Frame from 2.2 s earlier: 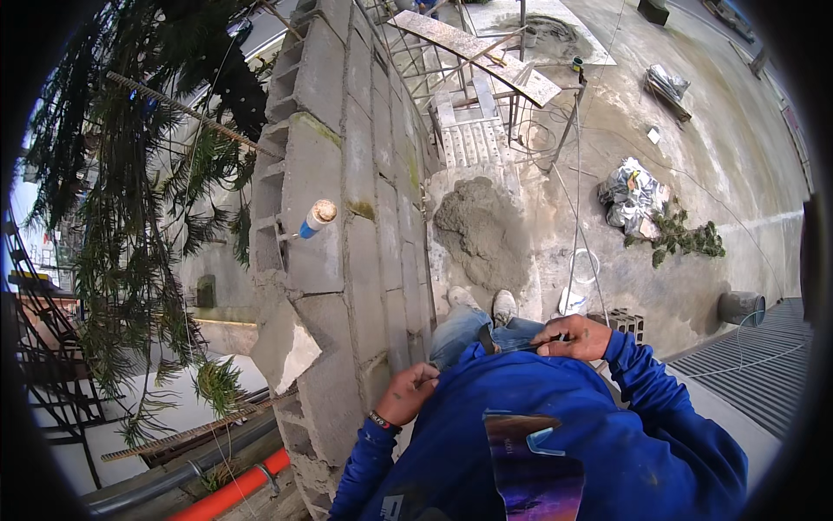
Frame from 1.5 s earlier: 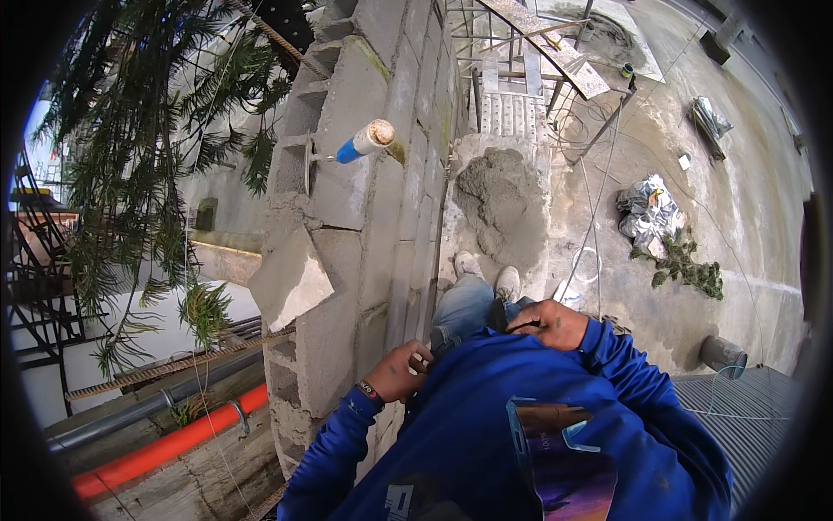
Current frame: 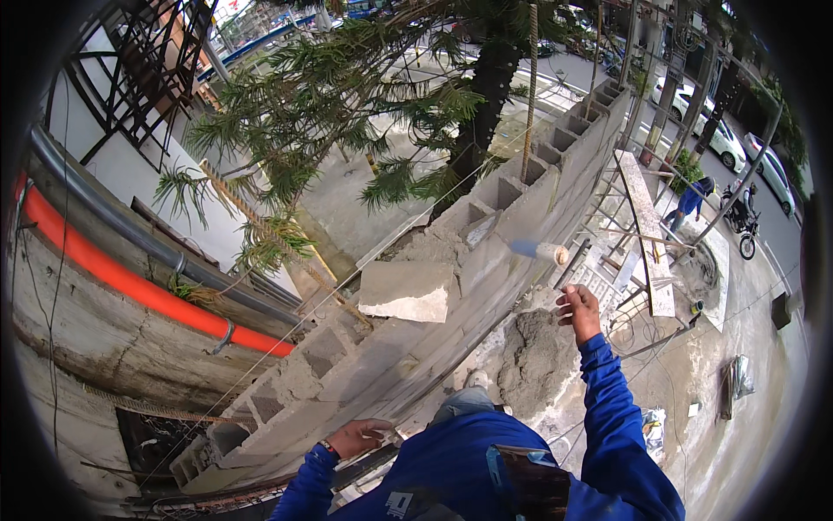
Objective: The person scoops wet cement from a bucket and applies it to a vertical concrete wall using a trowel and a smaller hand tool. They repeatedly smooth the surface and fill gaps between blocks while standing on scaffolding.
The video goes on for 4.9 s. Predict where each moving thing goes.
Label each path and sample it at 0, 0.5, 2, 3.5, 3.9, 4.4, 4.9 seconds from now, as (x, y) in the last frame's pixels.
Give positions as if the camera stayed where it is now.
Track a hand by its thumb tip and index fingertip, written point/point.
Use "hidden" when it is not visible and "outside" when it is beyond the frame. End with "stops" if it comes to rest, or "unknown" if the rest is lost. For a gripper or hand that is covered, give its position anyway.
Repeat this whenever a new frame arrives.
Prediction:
blue-handled pointed trowel: (510, 242) (496, 243) (547, 377) (532, 386) (527, 374) (547, 370) (541, 376)
flat rectangular mortar board: (406, 290) (404, 294) (487, 336) (507, 352) (516, 351) (484, 348) (418, 406)
left hand: (381, 443)/(391, 429) (408, 306)/(426, 307) (496, 335)/(492, 331) (510, 357)/(507, 353) (518, 356)/(515, 352) (487, 352)/(481, 347) (404, 414)/(411, 403)
right hand: (570, 286)/(563, 293) (532, 265)/(529, 250) (534, 387)/(539, 389) (528, 391)/(531, 391) (523, 380)/(526, 380) (540, 381)/(546, 383) (542, 401)/(549, 398)

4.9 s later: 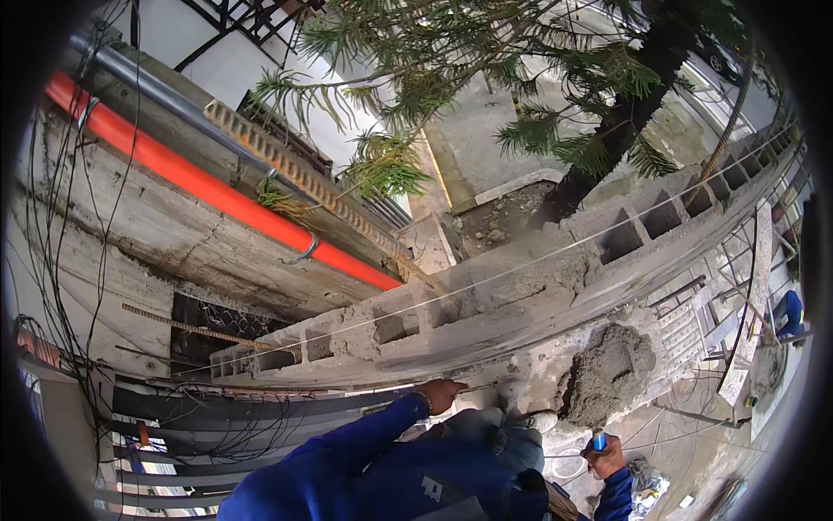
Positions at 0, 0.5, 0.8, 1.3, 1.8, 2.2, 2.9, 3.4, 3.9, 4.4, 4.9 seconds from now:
blue-handled pointed trowel: (597, 427) (530, 424) (461, 414) (373, 436) (266, 419) (219, 381) (204, 372) (204, 368) (206, 367) (211, 383) (378, 418)
flat rectangular mortar board: (474, 392) (374, 438) (385, 494) outside (291, 452) (278, 460) (412, 514) (390, 510) (407, 515) (332, 474) (366, 403)
left hand: (456, 397)/(468, 387) (371, 447)/(372, 439) (391, 502)/(392, 501) outside (291, 459)/(291, 456) (276, 467)/(275, 460) (409, 519)/(411, 520) (386, 513)/(387, 513) (404, 519)/(407, 520) (335, 483)/(332, 476) (354, 406)/(364, 395)
right hand: (582, 453)/(589, 454) (526, 441)/(534, 439) (476, 439)/(482, 435) (395, 458)/(397, 448) (284, 439)/(285, 434) (233, 392)/(234, 389) (210, 370)/(211, 362) (210, 365)/(206, 357) (211, 361)/(203, 356) (217, 393)/(225, 390) (383, 448)/(398, 442)

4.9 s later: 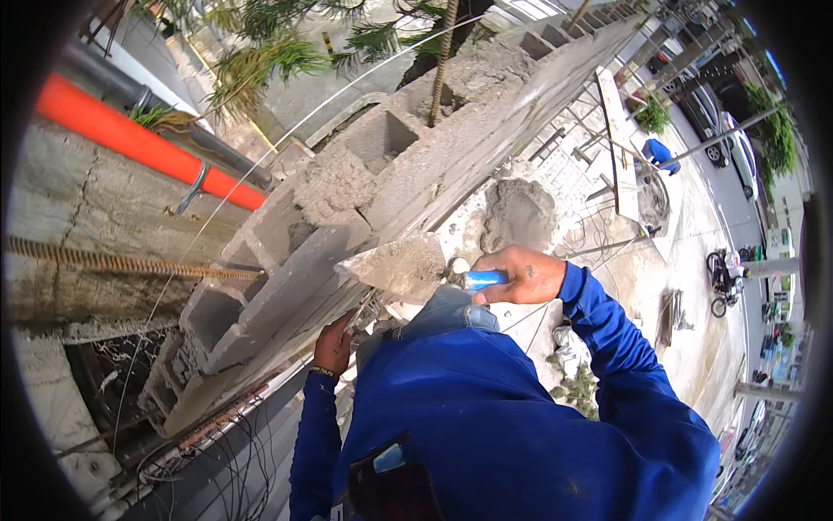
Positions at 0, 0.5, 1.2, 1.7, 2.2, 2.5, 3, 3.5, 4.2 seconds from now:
blue-handled pointed trowel: (436, 272) (548, 275) (531, 263) (496, 241) (536, 232) (559, 233) (507, 247) (323, 384) (142, 430)
flat rectangular mortar board: (361, 317) (480, 216) (476, 227) (484, 223) (498, 203) (416, 251) (394, 443) (443, 438) (351, 462)
left hand: (349, 331)/(351, 309) (472, 224)/(466, 224) (476, 221)/(466, 218) (486, 225)/(483, 224) (499, 209)/(495, 207) (410, 263)/(403, 249) (396, 448)/(391, 448) (444, 442)/(440, 445) (356, 466)/(359, 466)
right hand: (479, 298)/(479, 285) (540, 293)/(545, 294) (525, 272)/(529, 275) (494, 246)/(494, 246) (532, 241)/(538, 245) (559, 249)/(565, 246) (529, 260)/(534, 253) (357, 389)/(353, 380) (146, 429)/(142, 415)

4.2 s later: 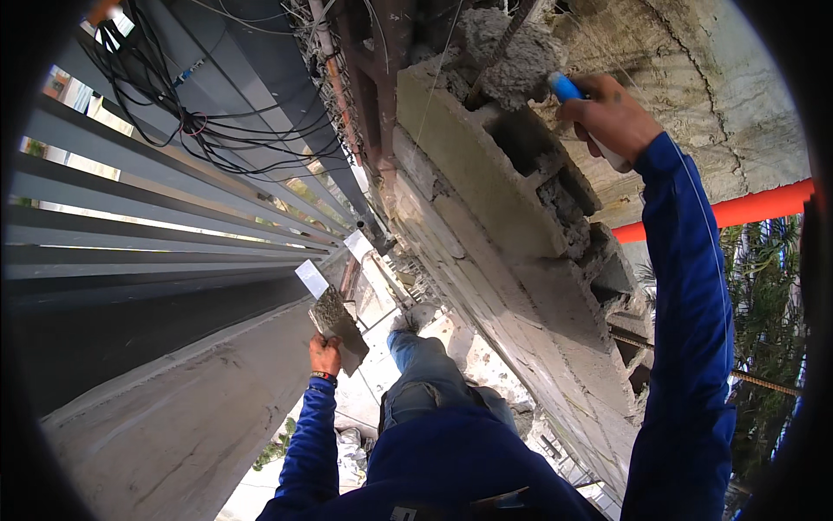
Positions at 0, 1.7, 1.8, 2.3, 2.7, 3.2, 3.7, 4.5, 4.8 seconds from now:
blue-handled pointed trowel: (541, 81) (541, 50) (539, 47) (572, 69) (549, 78) (542, 42) (535, 55) (484, 32) (481, 47)
flat rectangular mortar board: (338, 328) (336, 358) (335, 357) (336, 369) (335, 357) (333, 367) (336, 354) (342, 369) (338, 375)
left hand: (336, 337)/(332, 336) (331, 363)/(325, 359) (331, 363)/(326, 358) (333, 373)/(330, 370) (330, 363)/(326, 359) (329, 370)/(324, 365) (331, 357)/(332, 358) (336, 371)/(336, 374) (332, 376)/(330, 376)
right hand: (563, 109)/(567, 103) (605, 56)/(570, 31) (601, 52)/(566, 28) (611, 119)/(604, 89) (594, 102)/(574, 76) (590, 88)/(578, 64) (582, 90)/(576, 72) (553, 58)/(521, 36) (535, 66)/(513, 50)

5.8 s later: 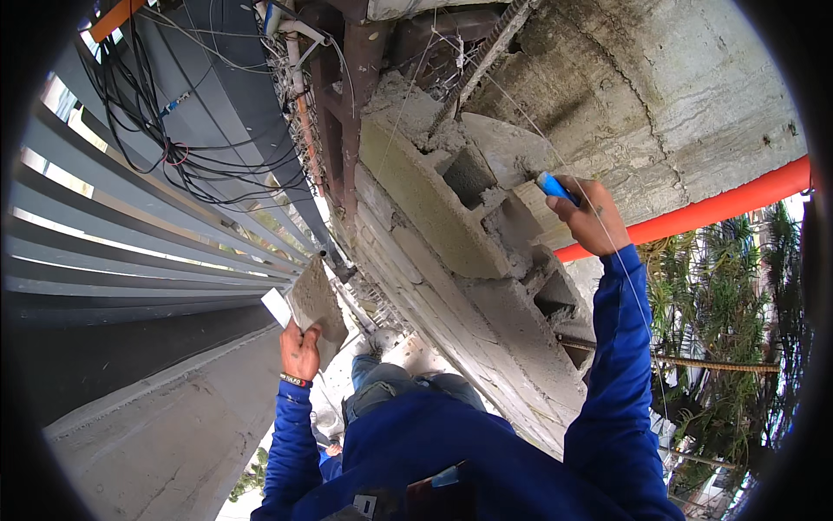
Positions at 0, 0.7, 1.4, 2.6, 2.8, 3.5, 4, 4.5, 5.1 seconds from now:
blue-handled pointed trowel: (523, 164) (509, 134) (512, 134) (480, 460) (473, 454) (472, 459) (446, 436) (451, 431) (484, 472)
flat rectangular mortar board: (318, 310) (315, 322) (326, 316) (488, 399) (483, 400) (477, 432) (473, 416) (476, 423) (518, 405)
left hand: (312, 331)/(310, 315) (307, 338)/(309, 322) (318, 332)/(323, 315) (487, 402)/(489, 395) (485, 401)/(486, 395) (477, 427)/(478, 427) (474, 418)/(475, 414) (472, 426)/(472, 421) (512, 409)/(518, 399)
right hand: (549, 200)/(549, 185) (502, 173)/(495, 163) (513, 179)/(509, 166) (473, 460)/(469, 464) (464, 451)/(462, 455) (466, 461)/(469, 460) (441, 443)/(443, 444) (447, 432)/(445, 433) (473, 478)/(476, 480)

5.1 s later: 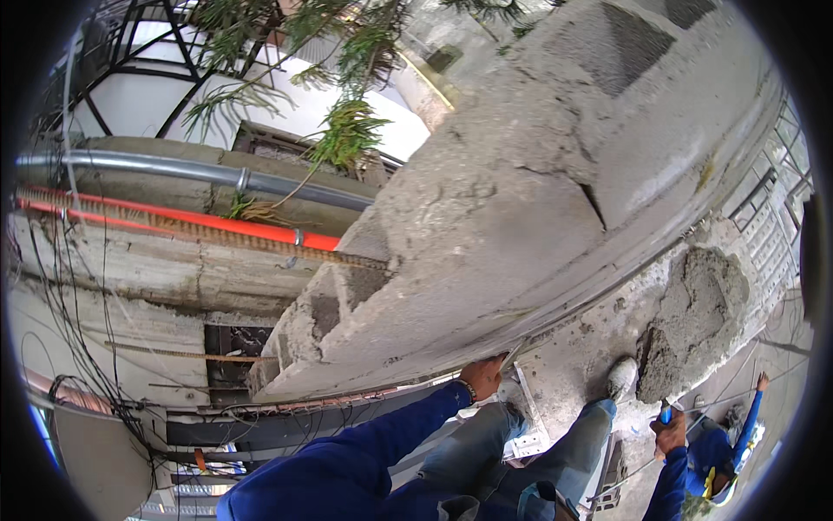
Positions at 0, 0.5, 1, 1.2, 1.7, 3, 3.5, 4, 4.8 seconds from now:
blue-handled pointed trowel: (662, 401) (553, 424) (330, 456) (275, 436) (236, 400) (235, 387) (237, 393) (241, 388) (232, 396)
flat rectangular mortar board: (513, 356) (399, 471) (339, 476) (291, 460) (258, 425) (319, 475) (324, 485) (265, 454) (247, 414)
left hand: (499, 376)/(503, 353) (398, 473)/(394, 467) (339, 481)/(338, 479) (292, 465)/(292, 463) (258, 428)/(260, 427) (319, 481)/(320, 477) (323, 489)/(325, 486) (267, 459)/(266, 453) (246, 418)/(250, 416)
right hand: (653, 427)/(661, 423) (562, 456)/(562, 434) (330, 474)/(335, 467) (277, 452)/(278, 447) (238, 401)/(237, 394) (233, 385)/(232, 382) (234, 386)/(232, 386) (241, 383)/(239, 383) (238, 400)/(235, 394)

